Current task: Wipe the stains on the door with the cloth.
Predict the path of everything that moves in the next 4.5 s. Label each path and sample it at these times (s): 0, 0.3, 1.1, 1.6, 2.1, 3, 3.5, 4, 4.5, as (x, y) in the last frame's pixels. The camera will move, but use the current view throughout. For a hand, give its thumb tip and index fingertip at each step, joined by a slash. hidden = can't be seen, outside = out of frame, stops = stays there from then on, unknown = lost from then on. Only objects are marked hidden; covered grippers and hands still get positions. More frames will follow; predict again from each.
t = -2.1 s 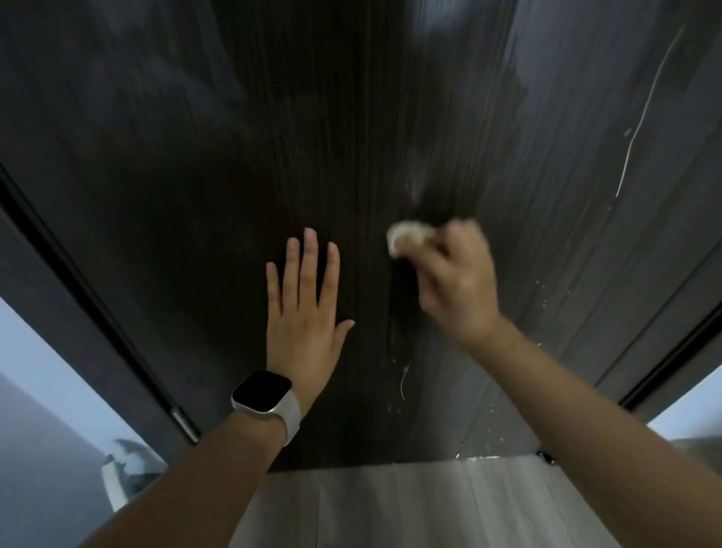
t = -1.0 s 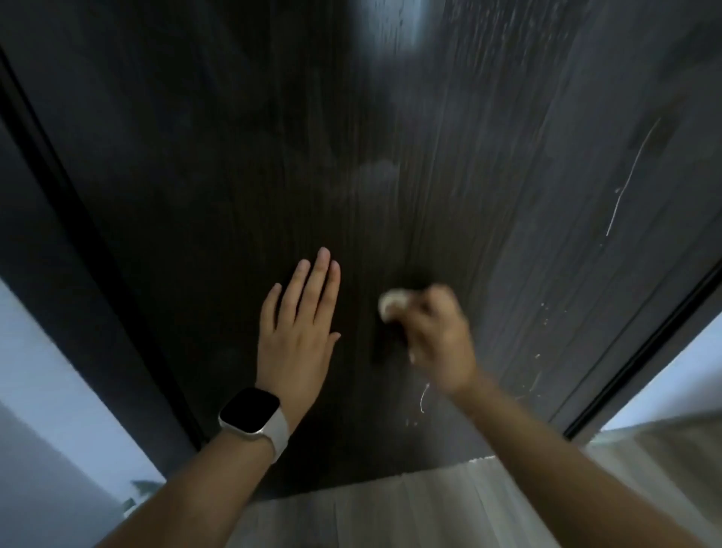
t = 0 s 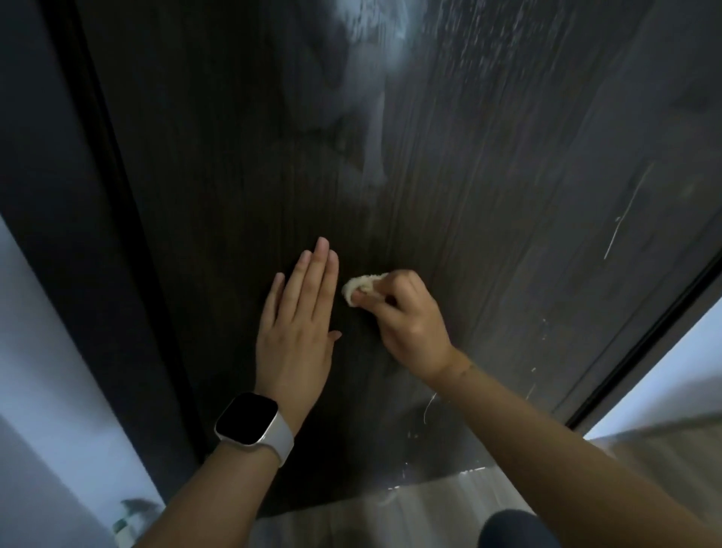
cream patterned cloth: (362, 288) (364, 91) (410, 321) (462, 446) (410, 425) (446, 406) (439, 438) (436, 439) (436, 424)
left hand: (330, 334)/(322, 253) (331, 333)/(319, 255) (346, 345)/(348, 301) (456, 422)/(453, 409) (405, 416)/(396, 413) (438, 398)/(438, 386) (437, 422)/(428, 417) (430, 429)/(429, 422) (426, 413)/(425, 407)
right hand: (369, 296)/(358, 283) (387, 105)/(372, 96) (420, 326)/(409, 321) (466, 410)/(467, 400) (463, 421)/(453, 399) (453, 422)/(464, 397) (444, 433)/(452, 406) (443, 432)/(463, 403) (441, 433)/(461, 402)

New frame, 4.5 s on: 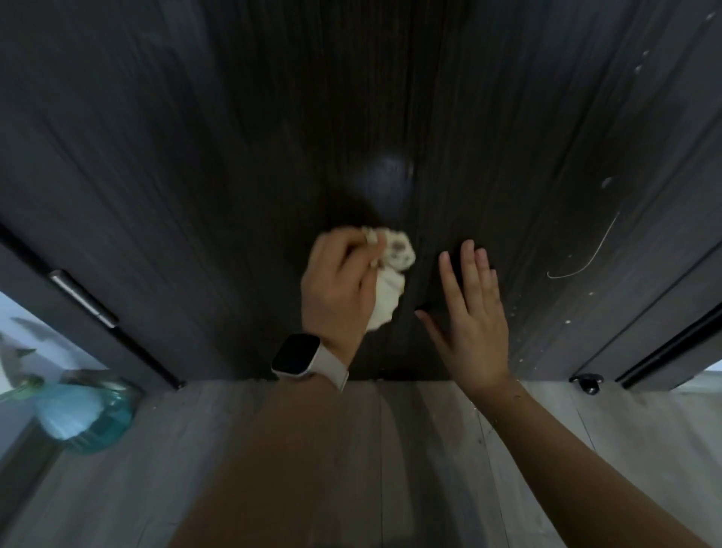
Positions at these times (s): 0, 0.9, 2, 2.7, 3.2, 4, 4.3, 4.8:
cream patterned cloth: (388, 271) (378, 301) (381, 201) (471, 188) (440, 326) (340, 252) (338, 342) (306, 212)
left hand: (367, 248)/(374, 243) (365, 275)/(373, 275) (380, 217)/(368, 168) (462, 191)/(446, 178) (417, 324)/(442, 311) (317, 245)/(332, 235) (331, 345)/(329, 344) (297, 219)/(289, 218)
right hand: (424, 304)/(452, 250) (414, 304)/(451, 251) (462, 297)/(497, 234) (475, 299)/(496, 240) (465, 307)/(492, 249) (429, 270)/(381, 236) (422, 285)/(391, 231) (413, 269)/(381, 214)

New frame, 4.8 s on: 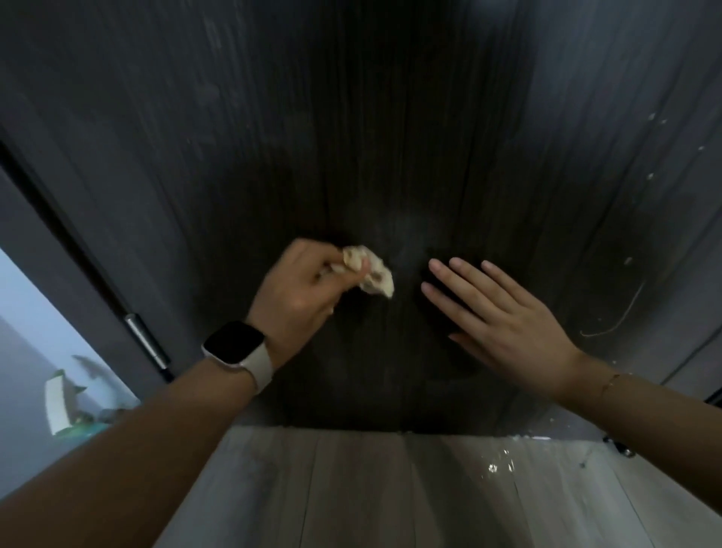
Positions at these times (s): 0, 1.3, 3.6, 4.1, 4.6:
cream patterned cloth: (367, 271) (377, 338) hidden (445, 411) (425, 412)
left hand: (359, 278)/(350, 276) (365, 322)/(370, 328) (303, 383)/(319, 381) (360, 403)/(328, 355) (340, 400)/(359, 356)
right hand: (457, 324)/(432, 276) (467, 310)/(442, 258) unknown

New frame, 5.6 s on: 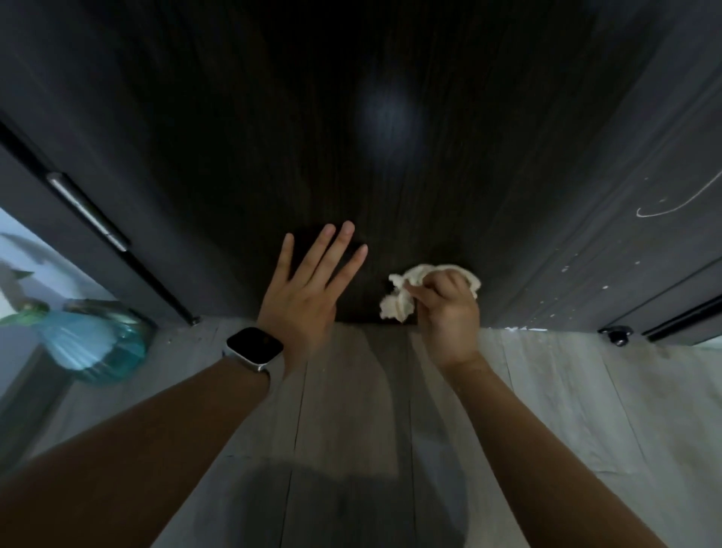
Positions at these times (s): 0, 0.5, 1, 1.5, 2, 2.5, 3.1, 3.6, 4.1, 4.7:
cream patterned cloth: (426, 288) outside hidden hidden hidden hidden hidden hidden hidden hidden
left hand: (329, 291)/(359, 241) outside unknown
right hand: (420, 289)/(412, 283) outside unknown

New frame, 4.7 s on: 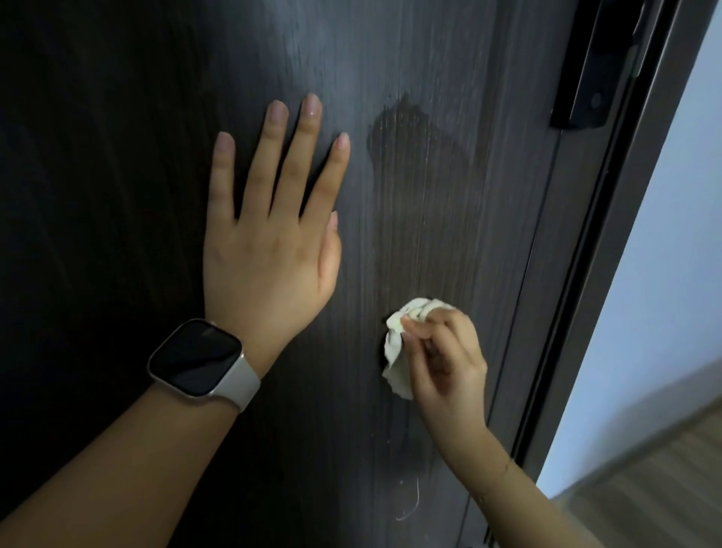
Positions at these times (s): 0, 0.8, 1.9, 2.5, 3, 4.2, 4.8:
cream patterned cloth: (410, 339) (379, 397) (500, 138) (502, 95) (520, 17) outside outside
left hand: (324, 203)/(330, 126) (325, 204)/(333, 127) (239, 113)/(210, 1) (163, 49)/outside (148, 54)/outside (141, 49)/outside outside
right hand: (410, 334)/(404, 324) (345, 399)/(328, 369) (458, 142)/(466, 64) (449, 80)/outside outside outside outside

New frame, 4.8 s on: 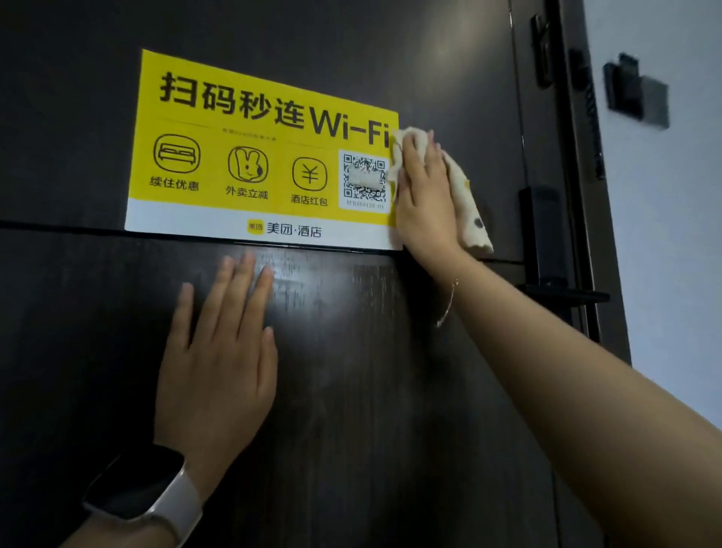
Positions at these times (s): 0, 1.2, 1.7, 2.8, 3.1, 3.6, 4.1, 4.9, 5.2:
cream patterned cloth: (438, 192) (344, 314) (296, 307) (353, 515) outside outside outside outside outside
left hand: (263, 326)/(254, 266) (169, 323)/(179, 269) (92, 353)/(110, 293) outside/(220, 541) outside/(218, 539) outside outside outside outside
right hand: (405, 172)/(412, 131) (310, 315)/(308, 265) (261, 296)/(272, 243) (308, 498)/(324, 434) outside outside outside outside outside

